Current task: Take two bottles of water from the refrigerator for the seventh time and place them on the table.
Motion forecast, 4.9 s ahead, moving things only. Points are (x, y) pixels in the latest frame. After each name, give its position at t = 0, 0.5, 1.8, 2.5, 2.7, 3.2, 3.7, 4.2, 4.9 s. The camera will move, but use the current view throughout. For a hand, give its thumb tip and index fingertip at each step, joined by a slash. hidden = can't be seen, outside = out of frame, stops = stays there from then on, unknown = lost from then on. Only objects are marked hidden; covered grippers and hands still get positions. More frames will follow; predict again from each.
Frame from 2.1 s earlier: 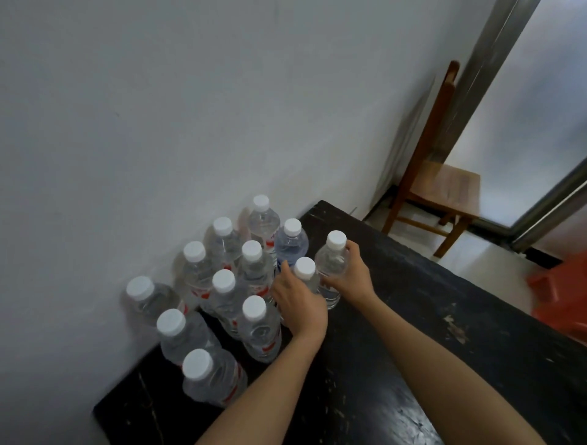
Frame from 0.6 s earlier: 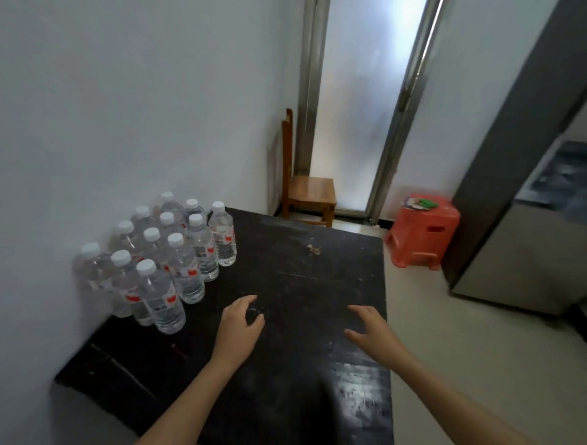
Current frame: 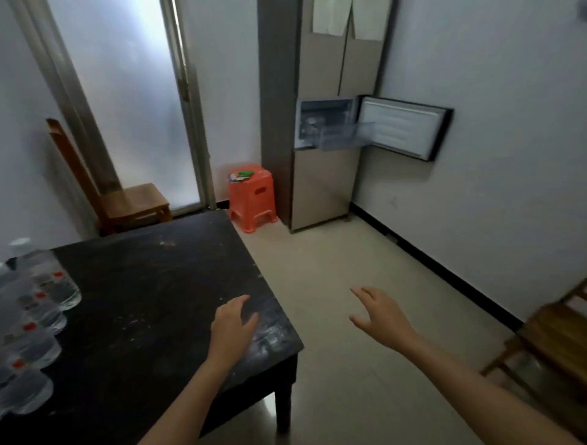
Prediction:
left hand: (256, 311)/(247, 293) (410, 307)/(401, 287) (405, 184)/(399, 177) (395, 149)/(390, 145) (387, 148)/(383, 143) (366, 130)/(363, 126) (354, 127)/(352, 123) (346, 121)/(342, 119) (331, 121)/(327, 120)
right hand: (348, 312)/(351, 281) (513, 352)/(519, 321) (463, 192)/(466, 178) (429, 153)/(427, 144) (420, 151)/(418, 141) (393, 128)/(392, 120) (375, 121)/(374, 114) (357, 118)/(353, 113) (331, 132)/(325, 125)

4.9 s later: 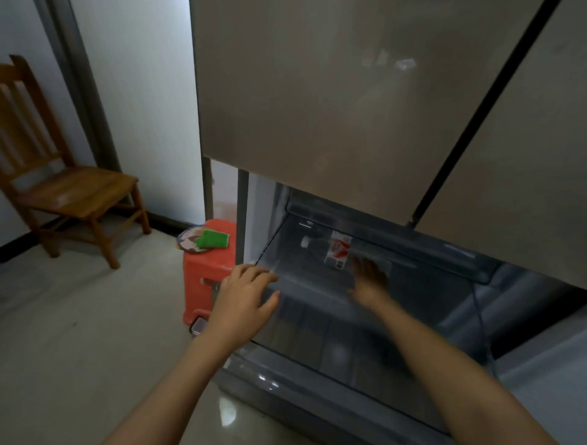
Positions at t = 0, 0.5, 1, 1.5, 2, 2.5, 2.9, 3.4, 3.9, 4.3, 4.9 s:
clear water bottle with white cap and red label: (343, 256) (343, 256) (333, 277) (334, 294) (327, 309) (298, 307) (252, 258) outside hidden hidden hidden
clear water bottle with white cap and red label: (347, 239) (347, 239) (347, 239) (342, 254) (337, 267) (343, 294) (328, 264) (174, 270) hidden hidden hidden
left hand: (279, 284)/(278, 267) (297, 287)/(292, 273) (312, 286)/(316, 268) (323, 293)/(342, 263) (308, 317)/(311, 292) (286, 312)/(314, 273) (235, 267)/(277, 224) outside unknown
right hand: (350, 287)/(353, 254) (361, 262)/(362, 250) (355, 281)/(359, 260) (346, 266)/(355, 248) (360, 267)/(361, 255) (349, 319)/(363, 293) (331, 302)/(352, 268) (172, 335)/(192, 254) outside unknown

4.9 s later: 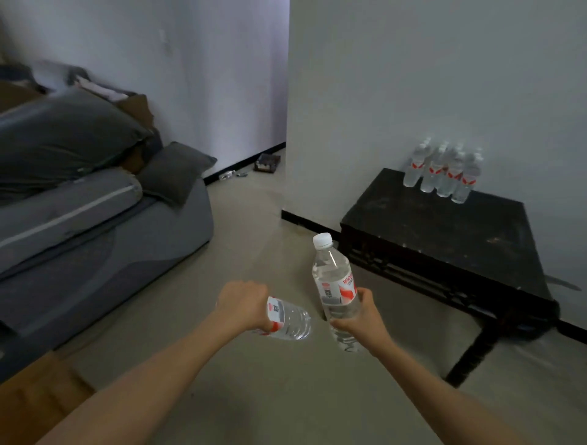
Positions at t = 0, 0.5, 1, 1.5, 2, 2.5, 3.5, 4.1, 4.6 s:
clear water bottle with white cap and red label: (270, 316) (262, 241) (258, 184) (304, 160) (332, 152) (368, 148) (410, 160) stops
clear water bottle with white cap and red label: (338, 292) (317, 229) (315, 189) (347, 176) (365, 168) (383, 164) (429, 178) stops
left hand: (277, 324)/(258, 302) (255, 244)/(256, 224) (249, 178)/(261, 171) (290, 161)/(301, 156) (324, 150)/(331, 148) (372, 149)/(379, 150) (403, 169)/(414, 167) (416, 159)/(423, 156) (417, 160)/(425, 156)
right hand: (330, 323)/(349, 294) (307, 248)/(321, 222) (297, 199)/(317, 186) (333, 182)/(352, 174) (353, 175)/(372, 171) (374, 178)/(394, 177) (416, 187)/(436, 189) (417, 180)/(435, 179) (417, 181)/(435, 184)

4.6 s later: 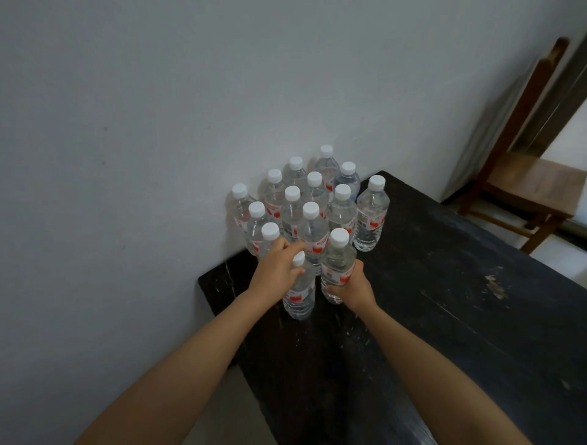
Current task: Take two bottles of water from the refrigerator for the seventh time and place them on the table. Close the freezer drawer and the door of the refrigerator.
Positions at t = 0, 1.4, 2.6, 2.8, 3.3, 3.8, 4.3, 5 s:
clear water bottle with white cap and red label: (298, 288) (205, 375) hidden hidden hidden hidden hidden hidden
clear water bottle with white cap and red label: (338, 268) (245, 370) hidden hidden hidden hidden hidden hidden
left hand: (305, 269)/(308, 247) outside unknown

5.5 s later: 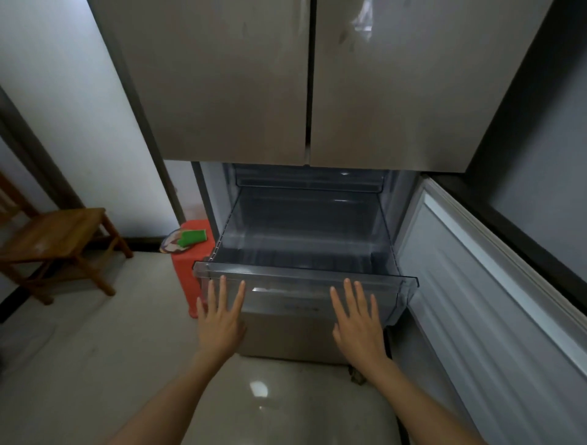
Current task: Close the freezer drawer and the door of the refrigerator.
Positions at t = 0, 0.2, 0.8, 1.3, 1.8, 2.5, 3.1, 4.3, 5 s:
clear plastic freezer drawer: (307, 257) (307, 257) (307, 257) (309, 246) (309, 221) (308, 215) (296, 208) stops
freezer door with white inner lining: (495, 321) (495, 321) (495, 321) (495, 321) (495, 321) (495, 321) (495, 321) (498, 319) (436, 335)
left hand: (247, 319)/(237, 278) (245, 311)/(235, 272) (249, 310)/(234, 269) (257, 293)/(241, 251) (267, 239)/(256, 204) (269, 222)/(262, 192) (308, 247)/(303, 219) outside/(562, 439) outside
right hand: (344, 349)/(339, 302) (356, 344)/(352, 298) (355, 339)/(356, 291) (357, 318)/(353, 274) (339, 240)/(342, 208) (344, 218)/(343, 193) (393, 293)/(397, 253) outside outside

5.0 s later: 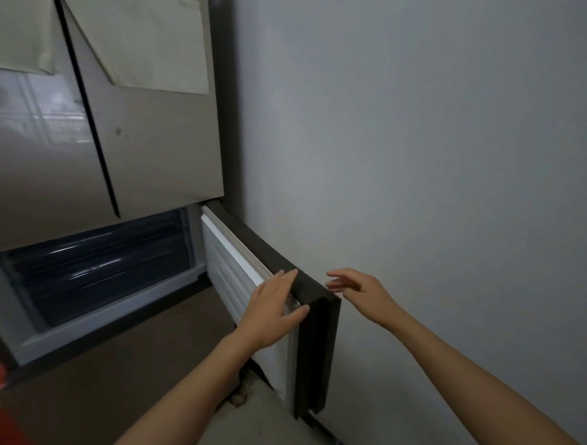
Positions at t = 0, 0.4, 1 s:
freezer door with white inner lining: (261, 303) (217, 315) (160, 290)
left hand: (308, 301)/(298, 264) (210, 329)/(213, 303) (92, 322)/(73, 291)
right hand: (345, 292)/(323, 277) (244, 285)/(220, 270) (124, 289)/(93, 276)

